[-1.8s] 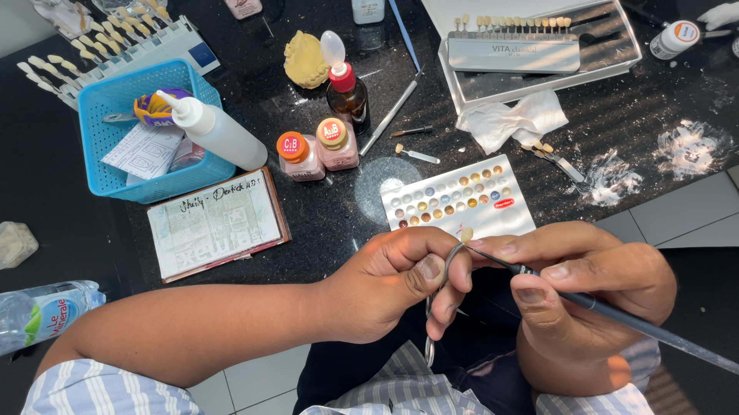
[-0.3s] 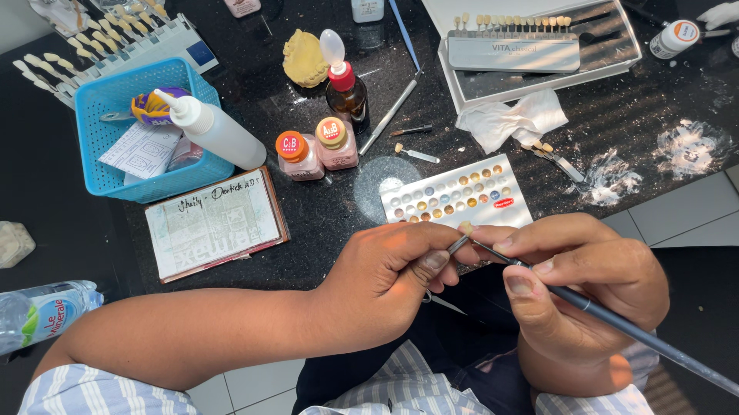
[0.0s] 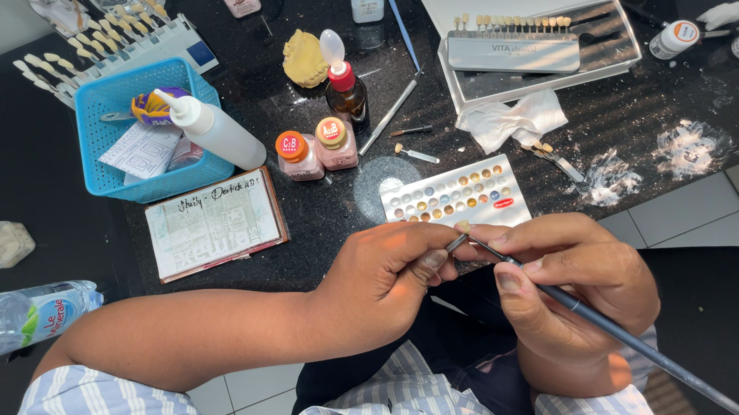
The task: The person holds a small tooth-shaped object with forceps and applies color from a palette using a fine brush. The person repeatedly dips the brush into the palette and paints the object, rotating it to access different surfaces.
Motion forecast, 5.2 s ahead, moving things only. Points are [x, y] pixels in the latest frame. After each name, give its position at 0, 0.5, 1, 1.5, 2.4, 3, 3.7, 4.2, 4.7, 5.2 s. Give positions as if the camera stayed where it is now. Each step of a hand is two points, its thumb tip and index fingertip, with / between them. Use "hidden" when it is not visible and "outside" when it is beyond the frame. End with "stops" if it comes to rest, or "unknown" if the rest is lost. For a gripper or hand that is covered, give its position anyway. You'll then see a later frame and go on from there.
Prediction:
steel locking forceps: [432, 277] [423, 296] [418, 299] [424, 302] [373, 273] [393, 253] [409, 266] [426, 284] stops
small ceramic tooth crown: [463, 226] [471, 237] [462, 230] [459, 224] [411, 180] [406, 165] [412, 173] [430, 192] [430, 197] [432, 201]
fine brush with dark blue-grey handle: [600, 320] [611, 311] [585, 330] [599, 327] [515, 295] [507, 274] [512, 295] [520, 281] [512, 282] [524, 288]
left hand: [442, 252]/[468, 241] [437, 253]/[467, 279] [423, 246]/[451, 274] [420, 241]/[438, 275] [398, 215]/[375, 224] [396, 194]/[397, 206] [407, 211]/[449, 217] [425, 230]/[464, 240] [427, 232]/[462, 246] [429, 235]/[465, 247]
right hand: [502, 273]/[521, 269] [531, 278]/[576, 255] [494, 282]/[528, 261] [503, 278]/[546, 257] [442, 241]/[472, 228] [451, 214]/[493, 210] [452, 231]/[487, 223] [466, 232]/[502, 223] [466, 223]/[499, 210] [466, 247]/[491, 225]

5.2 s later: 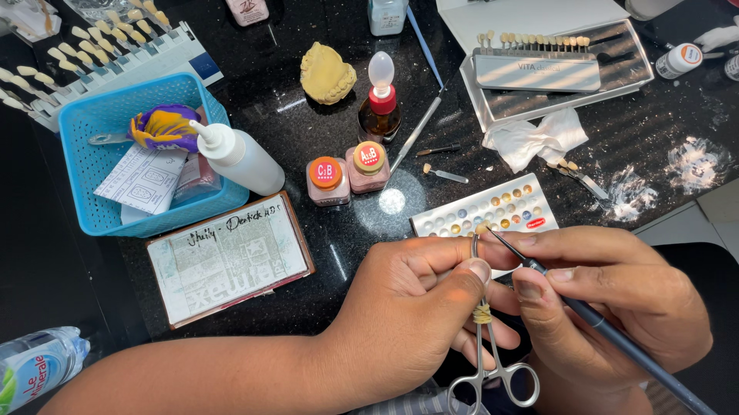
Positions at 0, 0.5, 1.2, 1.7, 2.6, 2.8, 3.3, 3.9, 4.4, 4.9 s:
steel locking forceps: [483, 320] [482, 319] [484, 325] [486, 325] [468, 323] [467, 321] [467, 313] [471, 226] [475, 224] [478, 227]
small ceramic tooth crown: [480, 229] [483, 230] [489, 234] [492, 237] [501, 253] [501, 249] [503, 245] [480, 192] [493, 195] [498, 203]
fine brush with dark blue-grey handle: [603, 326] [600, 333] [611, 335] [612, 339] [639, 349] [640, 355] [634, 355] [662, 299] [555, 264] [532, 244]
left hand: [483, 267]/[517, 276] [485, 263]/[520, 268] [484, 275]/[519, 283] [489, 274]/[524, 281] [484, 274]/[517, 297] [484, 273]/[519, 294] [490, 266]/[522, 281] [466, 235]/[509, 231] [471, 237]/[508, 214] [472, 242]/[509, 209]
right hand: [530, 281]/[555, 258] [502, 292]/[522, 263] [540, 281]/[561, 274] [541, 286]/[580, 268] [564, 309]/[603, 288] [556, 311]/[600, 291] [545, 307]/[582, 294] [599, 299]/[572, 258] [511, 253]/[523, 235] [510, 240]/[526, 229]

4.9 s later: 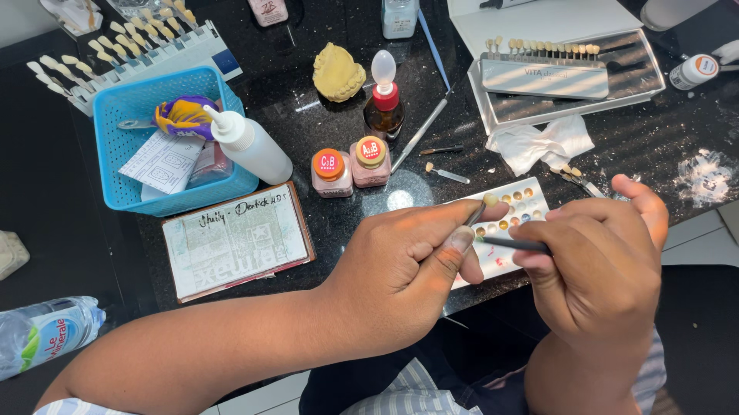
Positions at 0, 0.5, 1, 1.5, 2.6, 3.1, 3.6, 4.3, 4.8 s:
steel locking forceps: [470, 222] [472, 223] [467, 222] [461, 258] hidden [607, 277] [669, 341] [681, 342] hidden
fine brush with dark blue-grey handle: [525, 244] [518, 250] [506, 235] hidden hidden [676, 285] outside outside [640, 252]
left hand: [462, 236]/[502, 207] [461, 239]/[499, 211] [456, 239]/[494, 212] [470, 213]/[492, 214] [477, 307]/[451, 228] [80, 127]/[93, 119] [112, 129]/[115, 114] [112, 133]/[112, 115] [147, 162]/[143, 152]
right hand: [504, 240]/[522, 230] [501, 244]/[518, 228] [498, 235]/[515, 231] [555, 204]/[537, 216] [530, 214]/[541, 225] [592, 275]/[625, 295] [642, 342]/[692, 370] [659, 345]/[702, 365] [658, 258]/[671, 257]

